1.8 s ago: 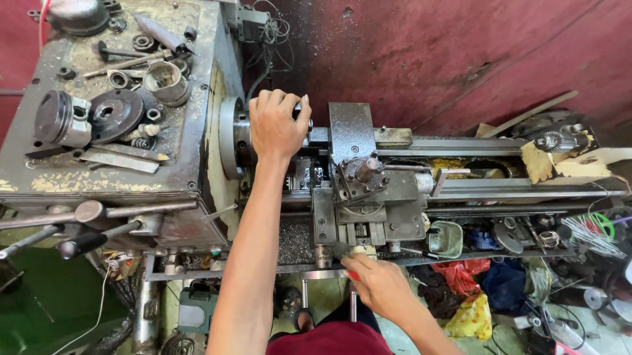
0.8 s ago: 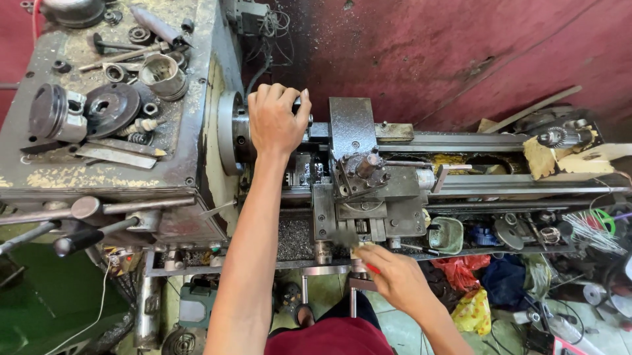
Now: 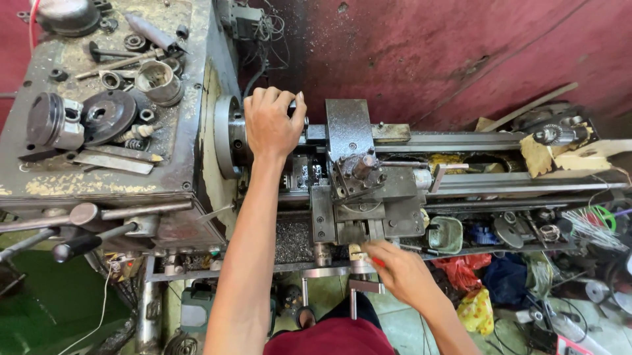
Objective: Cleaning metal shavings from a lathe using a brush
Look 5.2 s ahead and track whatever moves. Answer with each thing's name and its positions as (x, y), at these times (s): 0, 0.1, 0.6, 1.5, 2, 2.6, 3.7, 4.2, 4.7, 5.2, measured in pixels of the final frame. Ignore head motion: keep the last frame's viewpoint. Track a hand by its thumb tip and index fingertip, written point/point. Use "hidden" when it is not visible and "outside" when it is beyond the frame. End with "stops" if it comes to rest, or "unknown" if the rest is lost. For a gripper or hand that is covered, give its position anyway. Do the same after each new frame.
red-handled paintbrush: (367, 250) (370, 258) (366, 252) (357, 263) (371, 254) (390, 246) (409, 247) (423, 239) (416, 239) (412, 234)
right hand: (369, 262)/(361, 250) (368, 266)/(363, 255) (368, 260)/(361, 247) (354, 267)/(349, 255) (367, 260)/(362, 246) (387, 253)/(382, 240) (406, 252)/(400, 238) (425, 245)/(426, 238) (434, 235)/(427, 238) (427, 229)/(422, 233)

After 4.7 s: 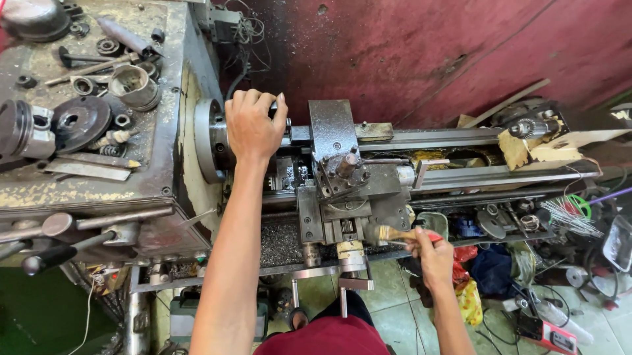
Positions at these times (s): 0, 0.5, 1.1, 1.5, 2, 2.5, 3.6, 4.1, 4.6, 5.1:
right hand: (418, 230)/(411, 233) (412, 225)/(406, 229) (412, 227)/(407, 232) (417, 230)/(413, 233) (409, 230)/(404, 235) (412, 232)/(405, 235) (404, 233)/(399, 237) stops

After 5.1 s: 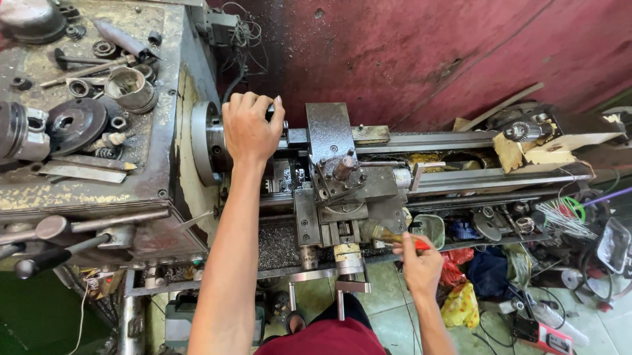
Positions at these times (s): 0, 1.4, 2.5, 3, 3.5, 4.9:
red-handled paintbrush: (396, 238) (393, 237) (396, 241) (396, 238) (395, 247) (385, 261)
right hand: (405, 236)/(398, 243) (401, 237)/(394, 240) (405, 240)/(399, 240) (402, 237)/(397, 237) (402, 248)/(397, 244) (381, 266)/(381, 259)

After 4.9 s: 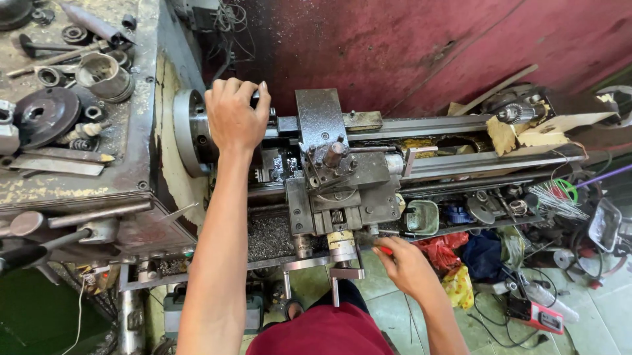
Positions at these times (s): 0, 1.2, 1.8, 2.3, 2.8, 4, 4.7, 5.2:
red-handled paintbrush: (379, 248) (377, 248) (379, 245) (377, 236) (374, 234) (395, 229) stops
right hand: (375, 252)/(375, 245) (373, 253)/(371, 242) (375, 249)/(368, 241) (372, 242)/(370, 237) (371, 239)/(368, 235) (392, 236)/(389, 230) (397, 231)/(396, 224) (394, 235)/(392, 231)

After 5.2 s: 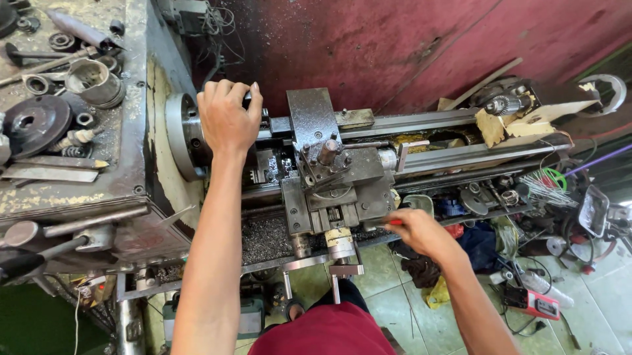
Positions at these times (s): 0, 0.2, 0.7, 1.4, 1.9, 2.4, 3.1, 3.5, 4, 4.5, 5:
red-handled paintbrush: (389, 222) (396, 216) (399, 217) (409, 213) (378, 229) (380, 226) (373, 232) (371, 232) (356, 229) (337, 227) (373, 218)
right hand: (388, 231)/(387, 227) (396, 232)/(395, 227) (401, 225)/(401, 220) (408, 222)/(407, 218) (376, 234)/(371, 230) (380, 232)/(378, 228) (370, 237)/(366, 233) (368, 237)/(366, 233) (356, 237)/(354, 233) (338, 236)/(341, 236) (369, 225)/(373, 227)

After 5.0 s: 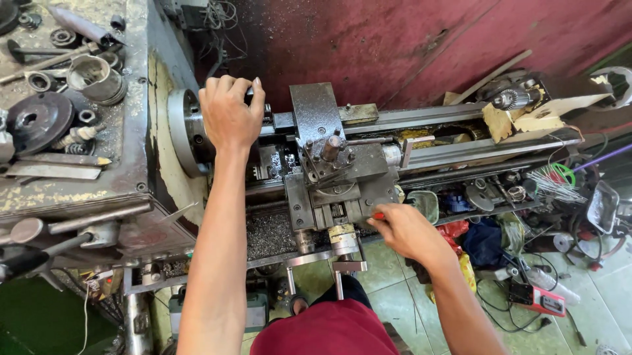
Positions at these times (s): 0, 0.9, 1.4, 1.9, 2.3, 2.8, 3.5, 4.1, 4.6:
red-handled paintbrush: (376, 216) (327, 234) (331, 241) (331, 241) (362, 247) (401, 237) (432, 215) (416, 204) (414, 201)
right hand: (372, 223)/(377, 225) (326, 241)/(324, 239) (333, 248)/(334, 245) (332, 247)/(332, 243) (369, 259)/(359, 247) (401, 245)/(397, 236) (435, 217)/(435, 213) (413, 208)/(410, 205) (411, 208)/(407, 203)

